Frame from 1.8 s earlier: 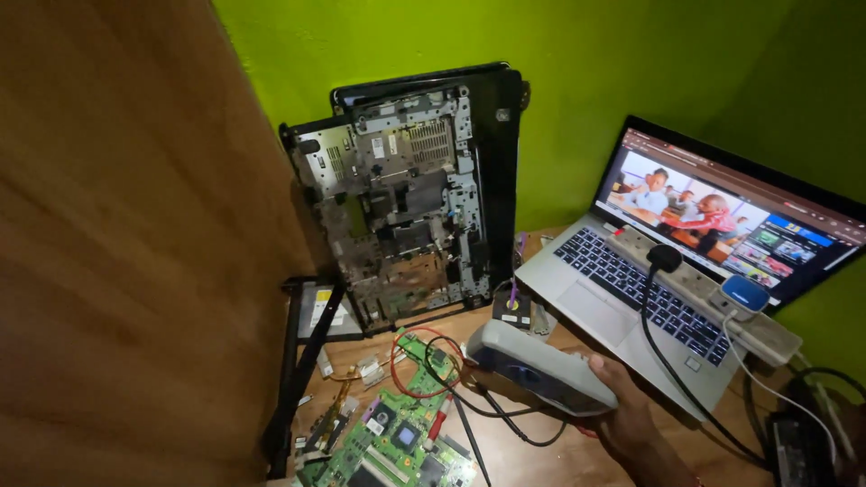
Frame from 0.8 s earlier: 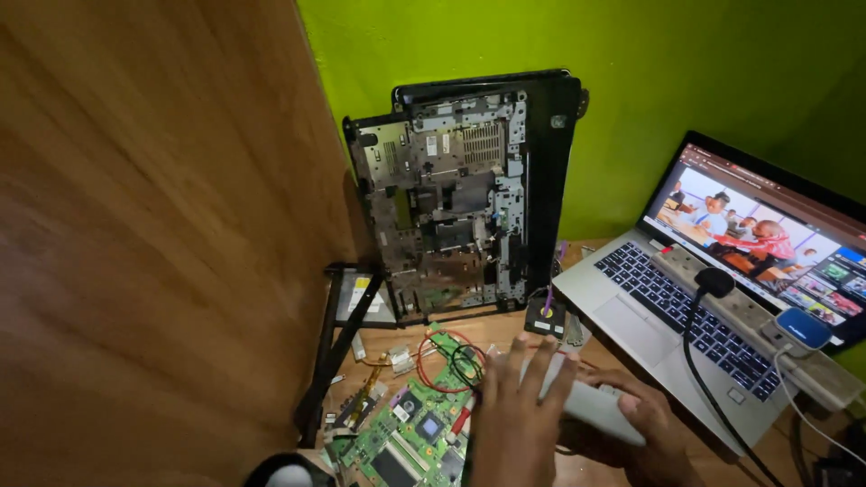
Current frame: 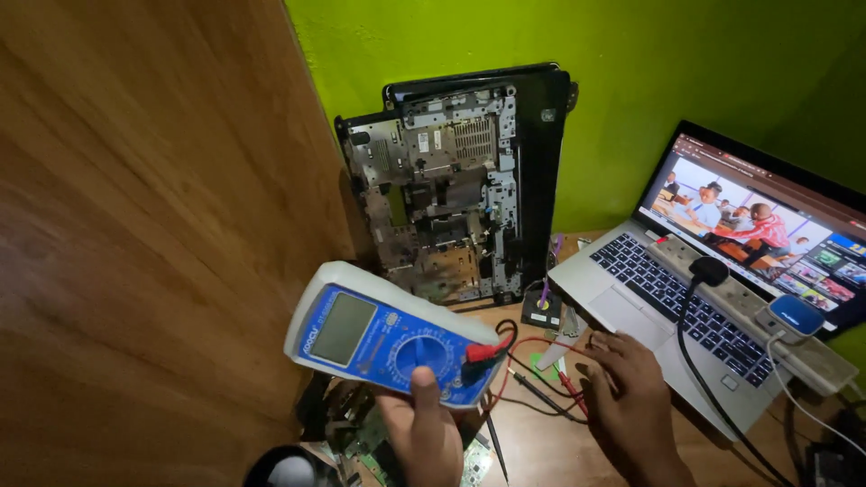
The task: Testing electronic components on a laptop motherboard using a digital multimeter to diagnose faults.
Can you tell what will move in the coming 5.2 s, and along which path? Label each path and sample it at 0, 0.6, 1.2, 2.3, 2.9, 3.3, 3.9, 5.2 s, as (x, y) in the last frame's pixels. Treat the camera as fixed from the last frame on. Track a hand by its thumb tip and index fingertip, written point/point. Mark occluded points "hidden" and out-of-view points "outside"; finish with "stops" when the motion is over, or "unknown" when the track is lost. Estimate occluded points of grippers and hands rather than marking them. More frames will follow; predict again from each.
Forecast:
blue and grey digital multimeter: (392, 341) (436, 354) (452, 375) (473, 326) (488, 328) (489, 329) (496, 333) (493, 340)
red test probe with lead: (571, 390) (572, 384) (612, 346) (523, 397) (524, 376) (528, 367) (512, 384) (515, 394)
left hand: (424, 368)/(396, 344) (431, 405)/(432, 363) (428, 406)/(435, 381) (430, 341)/(475, 318) (449, 344)/(492, 322) (454, 344)/(481, 320) (457, 343)/(482, 321) (453, 345)/(489, 325)
right hand: (593, 365)/(585, 349) (558, 402)/(586, 392) (609, 349)/(599, 348) (492, 364)/(499, 359) (490, 356)/(511, 339) (496, 354)/(508, 351) (499, 358)/(500, 345) (506, 368)/(490, 349)

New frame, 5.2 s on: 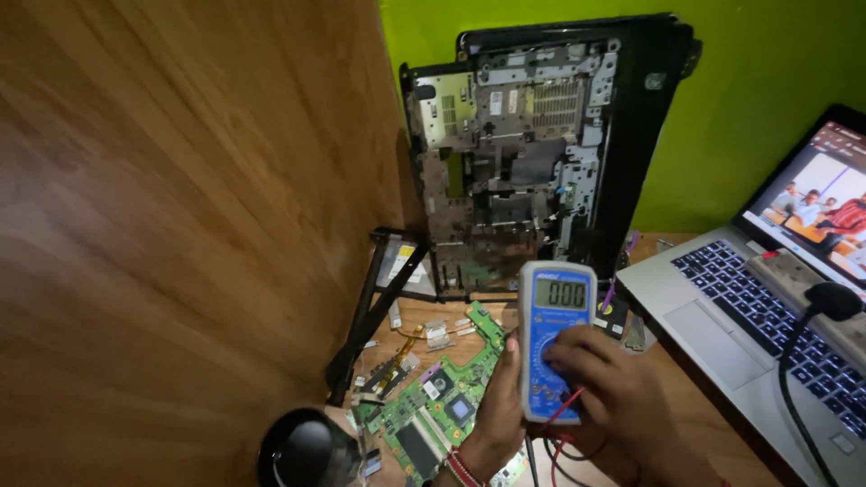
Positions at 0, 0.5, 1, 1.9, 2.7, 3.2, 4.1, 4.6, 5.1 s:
blue and grey digital multimeter: (556, 341) (515, 313) (534, 316) (517, 332) (527, 343) (527, 343) (527, 345) (527, 347) (541, 359)
red test probe with lead: (567, 403) (837, 400) (789, 386) (699, 360) (647, 431) (651, 438) (641, 407) (611, 422) (649, 407)
left hand: (510, 339)/(553, 324) (501, 340)/(486, 308) (525, 339)/(520, 308) (479, 335)/(550, 332) (515, 345)/(552, 317) (505, 341)/(551, 314) (504, 344)/(545, 315) (511, 346)/(557, 327) (518, 357)/(554, 345)
right hand: (567, 375)/(552, 351) outside unknown

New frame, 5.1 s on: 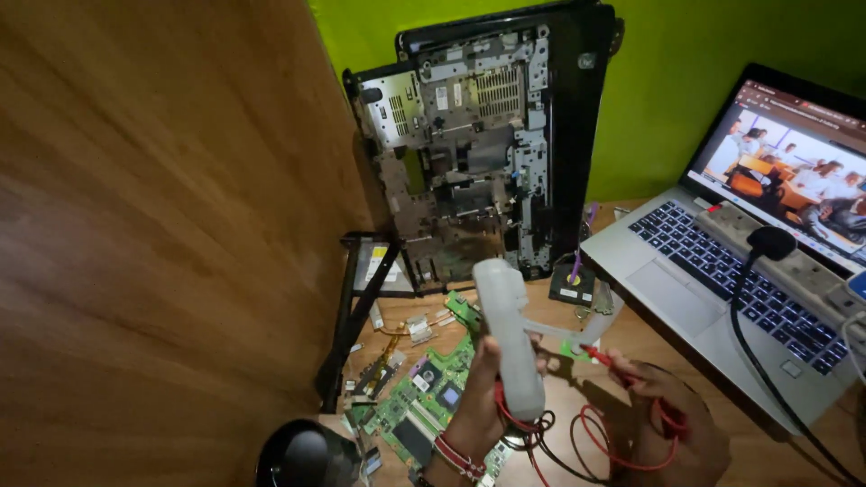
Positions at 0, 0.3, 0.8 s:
blue and grey digital multimeter: (510, 340) (485, 335) (542, 323)
red test probe with lead: (616, 368) (654, 399) (634, 457)
left hand: (486, 340)/(522, 324) (468, 332)/(464, 307) (527, 322)/(518, 296)
right hand: (637, 409)/(632, 395) (681, 480)/(658, 455) (615, 446)/(606, 442)

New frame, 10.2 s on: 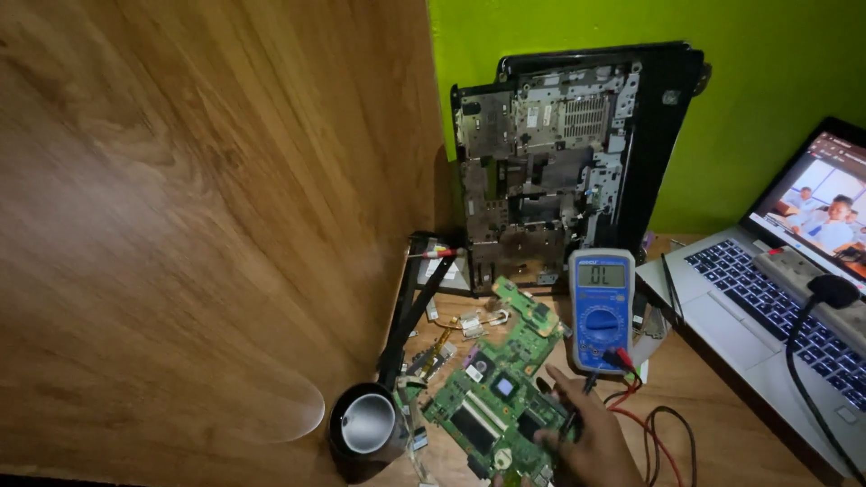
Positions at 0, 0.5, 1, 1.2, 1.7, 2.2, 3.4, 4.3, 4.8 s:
green laptop motherboard: (498, 390) (553, 351) (616, 311) (632, 311) (639, 307) (676, 282) (683, 287) (617, 282) (604, 276)
red test probe with lead: hidden hidden (549, 405) (550, 348) (537, 337) (570, 343) (621, 358) (574, 374) (567, 374)
black test probe with lead: (579, 403) (651, 372) (700, 332) (722, 331) (748, 334) (782, 324) (805, 327) (799, 322) (760, 306)
right hand: (536, 439)/(550, 362) (625, 350)/(632, 319) (673, 310)/(678, 290) (699, 304)/(701, 288) (726, 302)/(720, 293) (761, 285)/(744, 275) (785, 291)/(771, 278) (806, 283)/(776, 248) (746, 292)/(742, 278)

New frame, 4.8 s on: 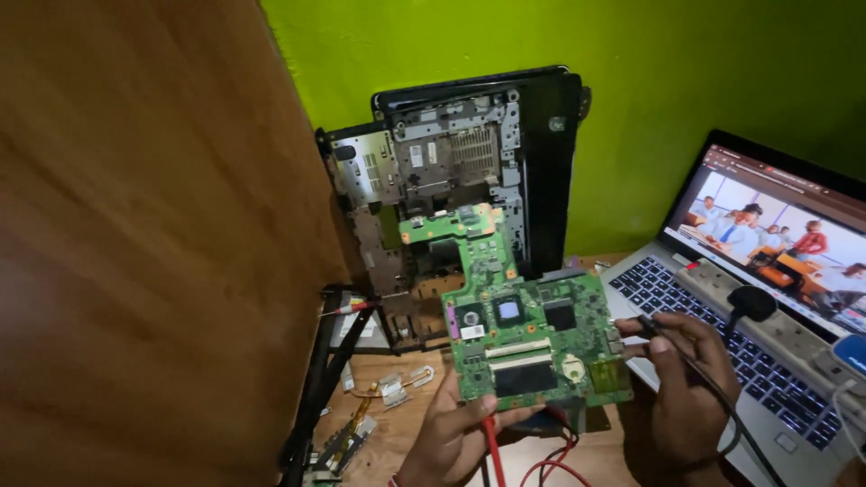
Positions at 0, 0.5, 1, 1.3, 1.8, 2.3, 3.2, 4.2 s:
black test probe with lead: (677, 352) (660, 366) (651, 372) (646, 368) (654, 377) (651, 376) (635, 375) (638, 370)
left hand: (488, 388)/(454, 359) (482, 392)/(447, 364) (492, 395)/(451, 358) (495, 396)/(454, 356) (492, 393)/(452, 355) (490, 395)/(449, 358) (494, 399)/(469, 353) (495, 397)/(477, 344)
right hand: (660, 336)/(654, 320) (633, 348)/(640, 342) (629, 354)/(639, 355) (624, 355)/(635, 353) (633, 360)/(637, 359) (630, 357)/(635, 359) (619, 360)/(625, 358) (623, 360)/(631, 358)

